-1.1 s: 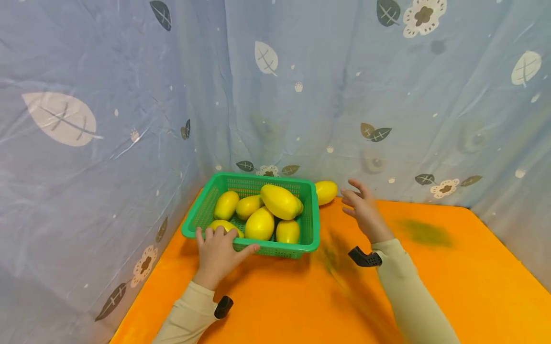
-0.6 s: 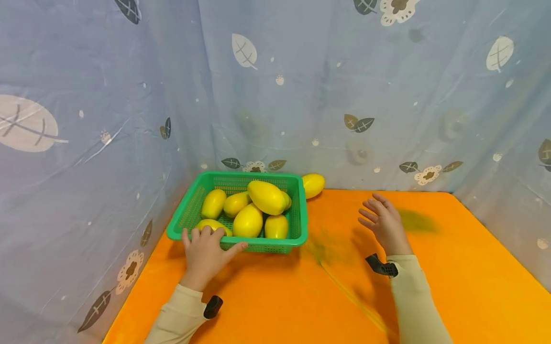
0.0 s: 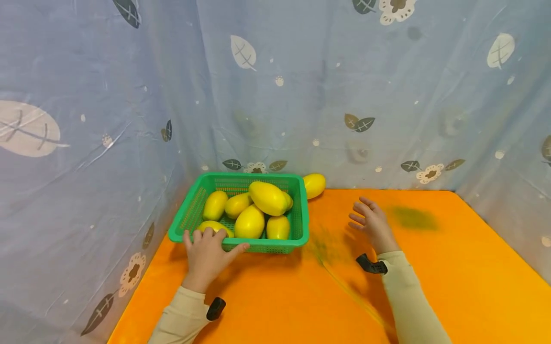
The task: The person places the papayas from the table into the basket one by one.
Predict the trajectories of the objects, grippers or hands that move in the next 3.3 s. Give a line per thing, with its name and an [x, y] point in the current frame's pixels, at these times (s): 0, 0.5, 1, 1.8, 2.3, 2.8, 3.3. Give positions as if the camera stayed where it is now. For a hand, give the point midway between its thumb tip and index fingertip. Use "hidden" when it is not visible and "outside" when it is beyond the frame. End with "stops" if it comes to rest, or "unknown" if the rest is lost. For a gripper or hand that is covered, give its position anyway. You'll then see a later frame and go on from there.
yellow papaya: [313, 185] [313, 185] [312, 185] [331, 167] [265, 199] [258, 211] [257, 212]
right hand: [361, 199] [327, 179] [320, 178] [343, 155] [270, 179] [261, 193] [280, 188]

